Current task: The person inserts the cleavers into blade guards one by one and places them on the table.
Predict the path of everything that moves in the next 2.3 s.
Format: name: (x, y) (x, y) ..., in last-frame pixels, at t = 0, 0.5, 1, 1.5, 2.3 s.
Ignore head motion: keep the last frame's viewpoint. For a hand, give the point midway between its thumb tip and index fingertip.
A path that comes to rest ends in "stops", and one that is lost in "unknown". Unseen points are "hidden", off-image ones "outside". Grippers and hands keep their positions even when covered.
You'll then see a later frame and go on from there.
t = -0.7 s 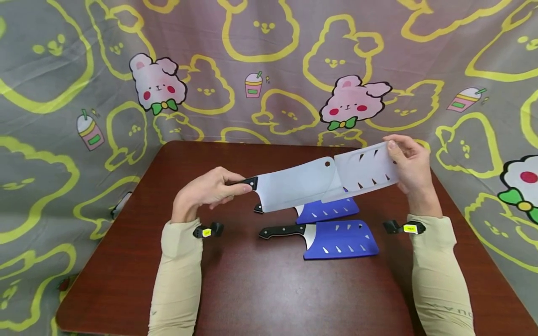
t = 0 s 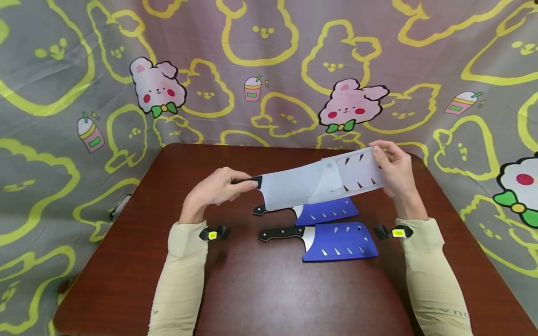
translucent white blade guard: (346, 175) (323, 182) (321, 184) (304, 179) hidden
left hand: (257, 191) (270, 193) (266, 190) (261, 184) unknown
right hand: (367, 147) (341, 156) (337, 160) (326, 178) unknown

